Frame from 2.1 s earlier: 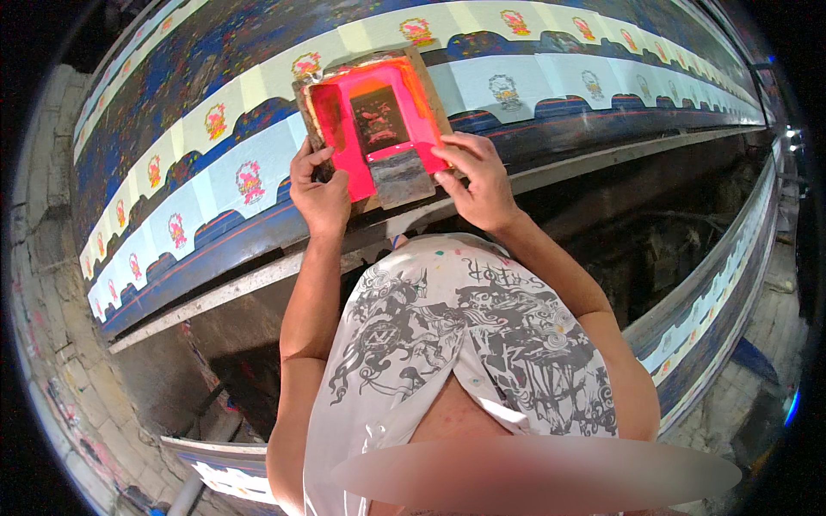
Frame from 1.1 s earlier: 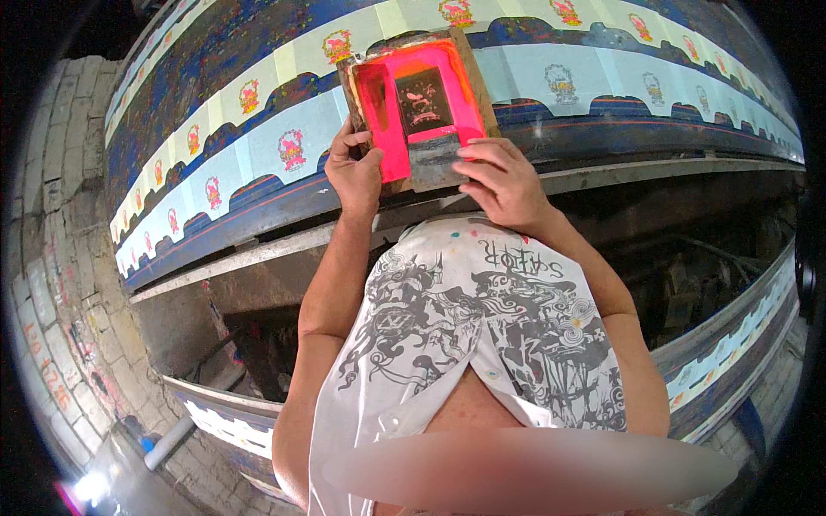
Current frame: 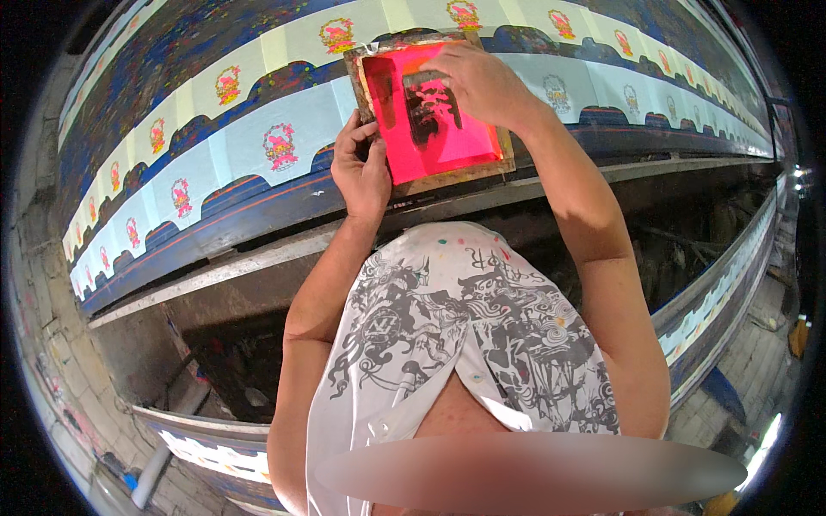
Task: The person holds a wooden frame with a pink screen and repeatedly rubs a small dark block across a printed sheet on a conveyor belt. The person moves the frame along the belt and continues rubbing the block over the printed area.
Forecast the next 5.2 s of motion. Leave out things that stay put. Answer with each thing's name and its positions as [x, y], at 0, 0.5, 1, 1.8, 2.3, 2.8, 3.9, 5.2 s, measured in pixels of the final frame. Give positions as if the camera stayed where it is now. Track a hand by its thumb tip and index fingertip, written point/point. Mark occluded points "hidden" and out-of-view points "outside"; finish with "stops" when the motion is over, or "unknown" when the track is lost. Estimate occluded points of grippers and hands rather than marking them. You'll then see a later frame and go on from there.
wooden frame with pink screen: [430, 114] [428, 124] [431, 123] [411, 111] [475, 97] [465, 101] [436, 115] [501, 77]
small dark squeegee block: [431, 74] [438, 150] [433, 71] [433, 171] [519, 154] [519, 154] [436, 71] [460, 127]
left hand: [381, 139]/[374, 126] [379, 150]/[374, 141] [380, 151]/[366, 132] [368, 149]/[364, 127] [429, 133]/[429, 113] [413, 133]/[408, 117] [384, 137]/[387, 131] [456, 97]/[447, 74]
right hand: [450, 78]/[423, 64] [454, 174]/[429, 156] [448, 80]/[420, 63] [453, 197]/[442, 171] [544, 159]/[544, 137] [537, 165]/[536, 143] [460, 82]/[435, 65] [538, 116]/[518, 99]

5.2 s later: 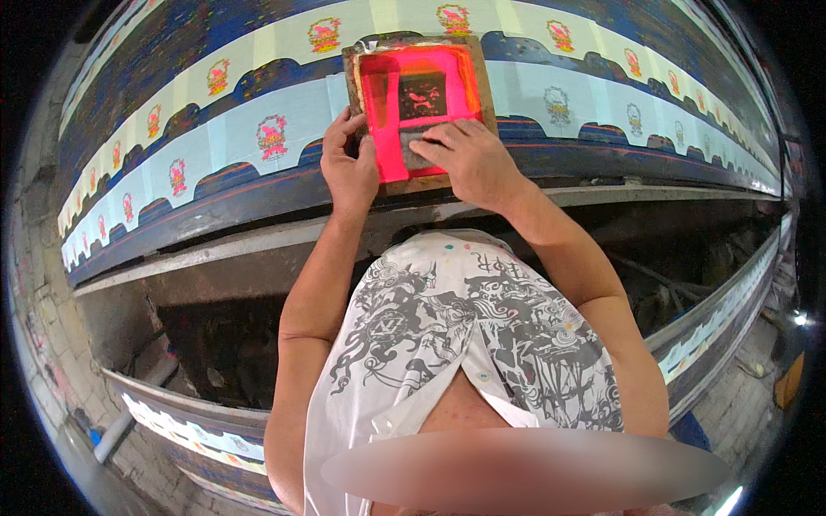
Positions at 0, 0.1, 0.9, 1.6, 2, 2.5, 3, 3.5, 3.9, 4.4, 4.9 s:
wooden frame with pink screen: [421, 114] [417, 113] [436, 96] [357, 99] [366, 110] [324, 146] [208, 164] [201, 183] [210, 184] [199, 183] [200, 180]
small dark squeegee block: [425, 146] [425, 157] [415, 165] [415, 165] [406, 160] [385, 124] [262, 145] [245, 188] [239, 137] [216, 218] [309, 219]
left hand: [370, 139]/[361, 116] [369, 140]/[360, 118] [386, 134]/[383, 113] [320, 132]/[312, 116] [330, 139]/[327, 127] [288, 173]/[283, 161] [180, 181]/[179, 173] [178, 199]/[176, 191] [188, 200]/[182, 188] [183, 200]/[176, 190] [193, 208]/[184, 196]
right hand: [442, 161]/[418, 144] [445, 170]/[417, 156] [510, 168]/[511, 143] [427, 163]/[426, 139] [382, 185]/[370, 165] [334, 160]/[309, 147] [184, 187]/[173, 178] [190, 221]/[177, 214] [198, 169]/[183, 161] [195, 237]/[184, 228] [244, 222]/[239, 202]

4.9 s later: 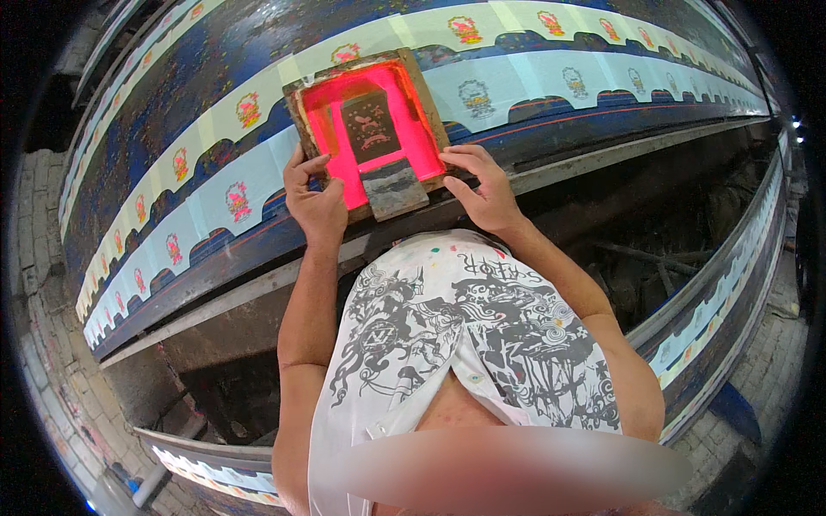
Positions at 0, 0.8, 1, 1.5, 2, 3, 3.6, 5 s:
wooden frame with pink screen: [369, 134] [517, 117] [520, 121] [520, 116] [522, 125] [515, 131] [515, 126] [554, 121]
small dark squeegee block: [394, 190] [394, 190] [394, 190] [538, 154] [518, 85] [514, 91] [537, 176] [575, 172]
left hand: [333, 177]/[326, 158] [464, 145]/[461, 126] [467, 148]/[464, 130] [480, 131]/[471, 115] [471, 140]/[470, 121] [468, 146]/[463, 128] [479, 148]/[472, 120] [494, 148]/[493, 129]
right hand: [446, 182]/[443, 157] [576, 183]/[577, 161] [575, 186]/[579, 165] [562, 161]/[549, 146] [540, 95]/[525, 81] [532, 97]/[516, 84] [548, 184]/[533, 172] [611, 197]/[621, 192]

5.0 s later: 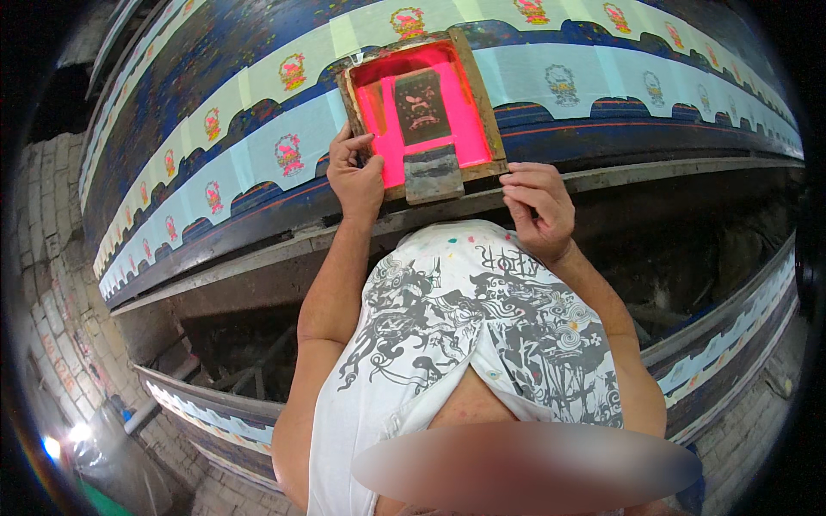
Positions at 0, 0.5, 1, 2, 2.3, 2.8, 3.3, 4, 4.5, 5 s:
wooden frame with pink screen: [421, 115] [420, 124] [417, 127] [415, 132] [428, 139] [421, 120] [401, 114] [483, 105] [471, 103] [400, 113]
small dark squeegee block: [434, 175] [430, 183] [415, 121] [423, 171] [416, 91] [437, 168] [495, 167] [495, 167] [495, 167] [423, 168]
left hand: [376, 155]/[370, 137] [380, 163]/[375, 148] [377, 163]/[365, 147] [361, 161]/[356, 140] [376, 168]/[368, 146] [379, 154]/[364, 133] [363, 160]/[349, 139] [437, 144]/[432, 127] [424, 143]/[416, 127] [369, 147]/[362, 135]
right hand: [502, 197]/[508, 190] [452, 205]/[432, 190] [440, 119]/[410, 110] [446, 170]/[418, 163] [437, 95]/[410, 83] [454, 177]/[428, 167] [481, 161]/[476, 133] [556, 165]/[558, 139] [546, 165]/[547, 139] [439, 180]/[416, 163]

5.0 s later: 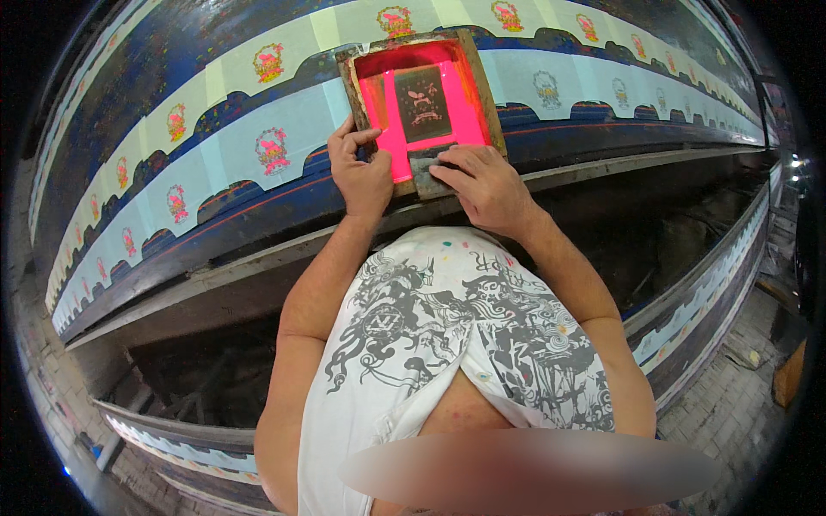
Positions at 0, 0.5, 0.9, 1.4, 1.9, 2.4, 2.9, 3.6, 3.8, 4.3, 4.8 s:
wooden frame with pink screen: [421, 114] [405, 125] [464, 95] [472, 103] [488, 97] [442, 103] [425, 110] [419, 131] [420, 131] [413, 122] [415, 121]
small dark squeegee block: [436, 173] [402, 91] [457, 109] [461, 102] [469, 105] [448, 163] [427, 179] [427, 179] [427, 179] [431, 173] [424, 106]
left hand: [383, 146]/[377, 132] [352, 152]/[342, 138] [409, 115]/[394, 98] [418, 125]/[400, 108] [439, 118]/[424, 100] [405, 141]/[387, 120] [379, 162]/[370, 137] [372, 172]/[366, 150] [373, 171]/[366, 149] [374, 160]/[371, 143] [371, 154]/[364, 138]
right hand: [460, 188]/[440, 169] [426, 97]/[401, 84] [497, 114]/[478, 99] [515, 97]/[496, 85] [521, 106]/[499, 92] [499, 171]/[476, 161] [505, 162]/[505, 134] [501, 194]/[501, 170] [497, 193]/[499, 168] [454, 209]/[439, 189] [444, 115]/[418, 104]

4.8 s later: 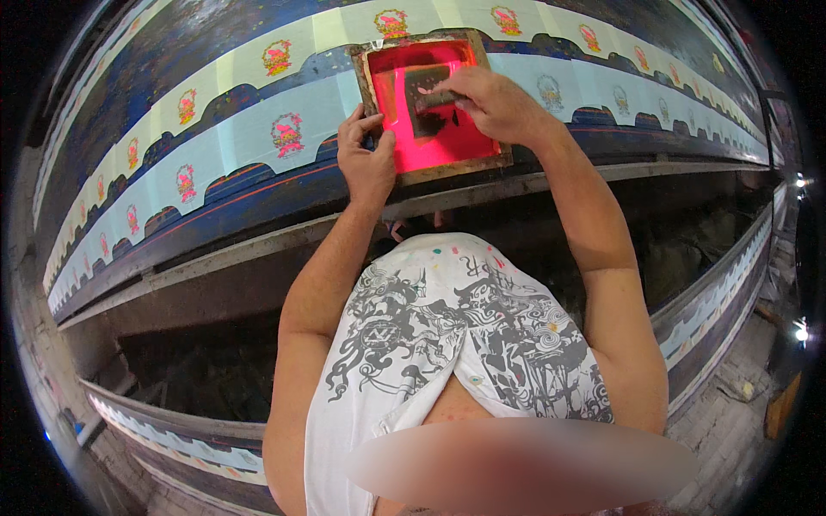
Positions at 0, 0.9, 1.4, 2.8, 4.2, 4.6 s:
wooden frame with pink screen: [430, 107] [392, 123] [408, 139] [463, 109] [446, 78] [460, 105]
small dark squeegee block: [438, 99] [404, 176] [412, 105] [486, 161] [471, 106] [452, 70]
left hand: [385, 133]/[380, 118] [334, 148]/[328, 132] [358, 157]/[352, 140] [425, 148]/[419, 125] [414, 113]/[407, 93] [419, 143]/[416, 123]
right hand: [459, 102]/[437, 88] [419, 188]/[393, 178] [427, 121]/[400, 108] [528, 160]/[526, 138] [496, 105]/[479, 95] [475, 70]/[457, 60]

